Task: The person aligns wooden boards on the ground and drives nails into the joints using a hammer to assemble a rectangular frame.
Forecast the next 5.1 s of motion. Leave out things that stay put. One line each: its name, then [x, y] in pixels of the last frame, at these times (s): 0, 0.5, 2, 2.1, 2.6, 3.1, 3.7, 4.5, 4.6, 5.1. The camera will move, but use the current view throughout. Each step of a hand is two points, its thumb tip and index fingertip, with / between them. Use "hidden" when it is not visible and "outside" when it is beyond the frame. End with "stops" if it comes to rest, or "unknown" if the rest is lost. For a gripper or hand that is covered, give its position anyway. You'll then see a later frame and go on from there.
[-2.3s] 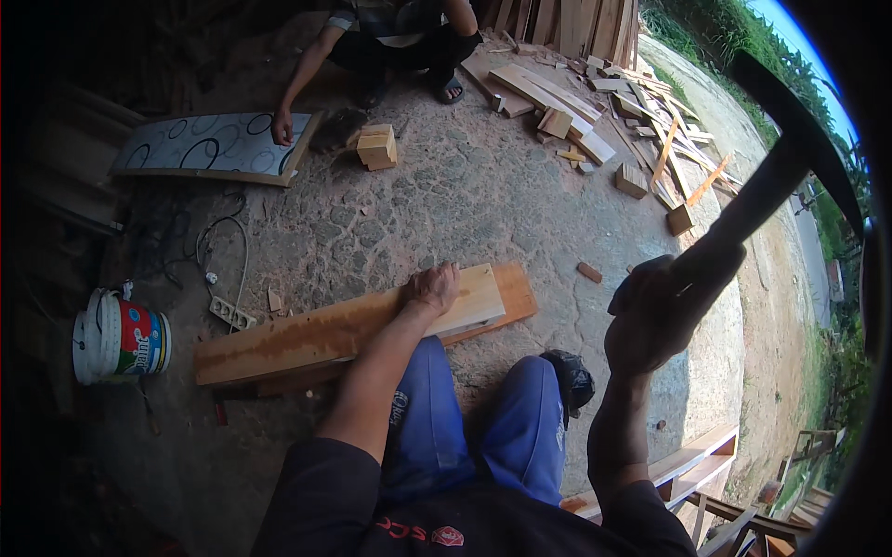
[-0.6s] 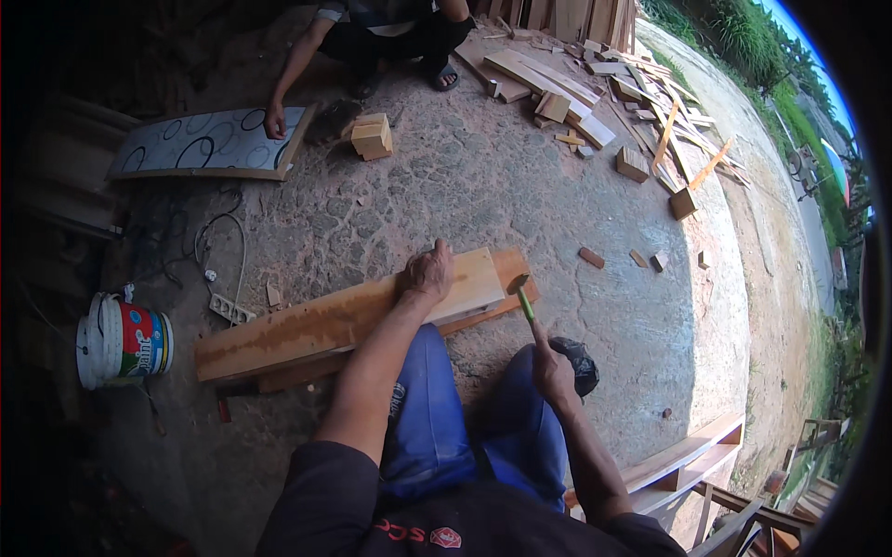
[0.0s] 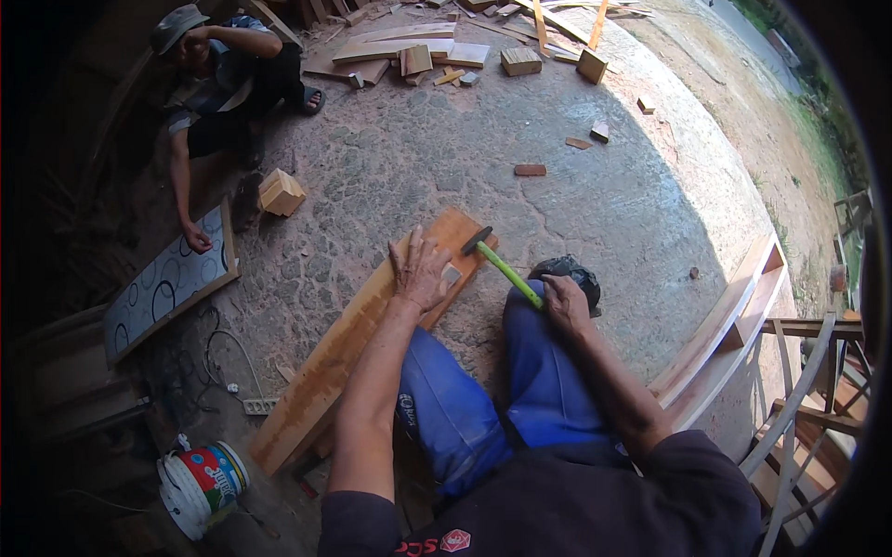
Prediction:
green-handled hammer: [507, 272] [501, 271] [492, 262] [494, 254] [497, 248] [468, 269] [458, 273] [469, 272] [467, 265] [445, 260]
left hand: [442, 282]/[446, 256] [439, 282]/[444, 262] [418, 270]/[418, 268] [423, 265]/[421, 262] [433, 259]/[428, 258] [434, 259]/[431, 257] [436, 263]/[436, 256] [437, 261]/[434, 257] [437, 257]/[437, 255] [426, 294]/[376, 260]
right hand: [545, 286]/[542, 278] [562, 286]/[563, 287] [500, 286]/[501, 265] [509, 281]/[508, 262] [512, 279]/[514, 267] [505, 300]/[491, 261] [503, 303]/[477, 267] [501, 303]/[480, 267] [505, 296]/[486, 263] [502, 291]/[486, 248]

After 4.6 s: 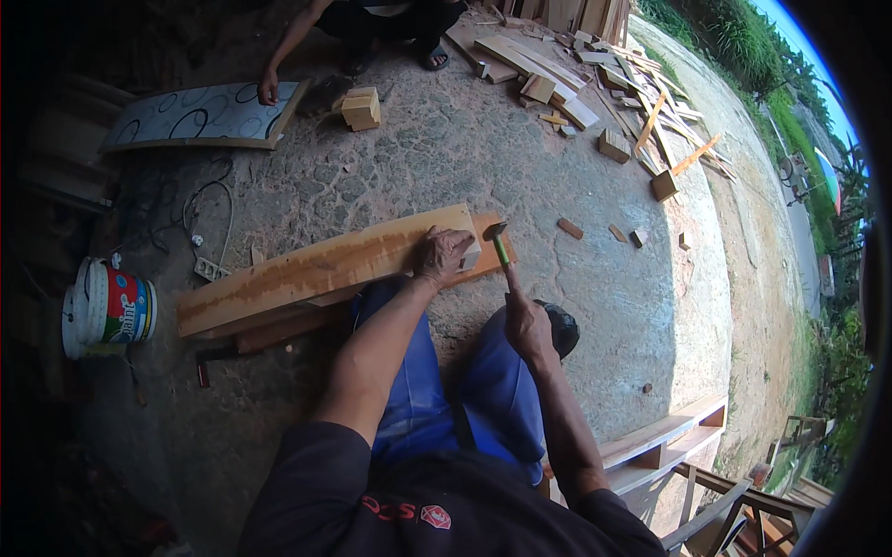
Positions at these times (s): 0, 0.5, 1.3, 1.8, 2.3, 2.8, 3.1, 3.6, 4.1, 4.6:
green-handled hammer: [505, 259] [509, 236] [498, 259] [498, 270] [507, 266] [500, 272] [784, 240] [536, 300] [580, 402] [574, 397]
left hand: [470, 243]/[469, 242] [438, 267]/[421, 212] [450, 265]/[427, 212] [449, 265]/[425, 213] [457, 266]/[429, 212] [453, 256]/[430, 203] [450, 268]/[422, 213] [453, 264]/[423, 213] [313, 296]/[281, 294] [257, 308]/[277, 288]
right hand: [510, 305]/[514, 269] [524, 293]/[537, 251] [518, 301]/[528, 263] [514, 303]/[529, 268] [523, 296]/[531, 257] [518, 294]/[527, 262] [598, 250]/[628, 223] [532, 339]/[549, 308] [569, 405]/[572, 400] [556, 405]/[562, 400]

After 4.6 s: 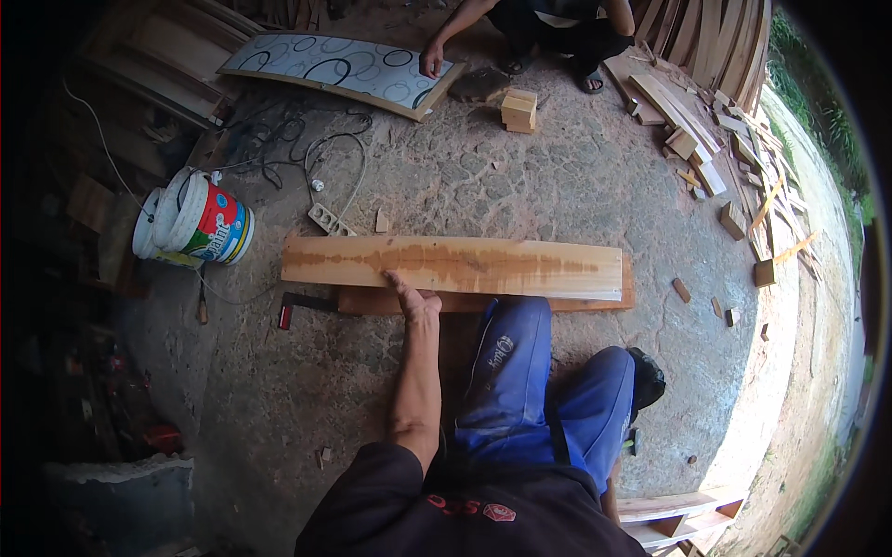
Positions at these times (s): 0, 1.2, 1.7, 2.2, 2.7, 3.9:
long rectangular wooden frame: [453, 266] [516, 289] [650, 342] [705, 467] [676, 536] [672, 527]
left hand: [381, 272]/[402, 257] [500, 284]/[489, 284] [550, 264]/[582, 279] [555, 296]/[563, 308] [554, 292]/[557, 302] [564, 305]/[561, 304]
right hand: [614, 449]/[619, 445] [521, 344]/[532, 336] [643, 377]/[638, 375] [715, 458]/[708, 458] [703, 524]/[695, 533] [674, 517]/[680, 525]

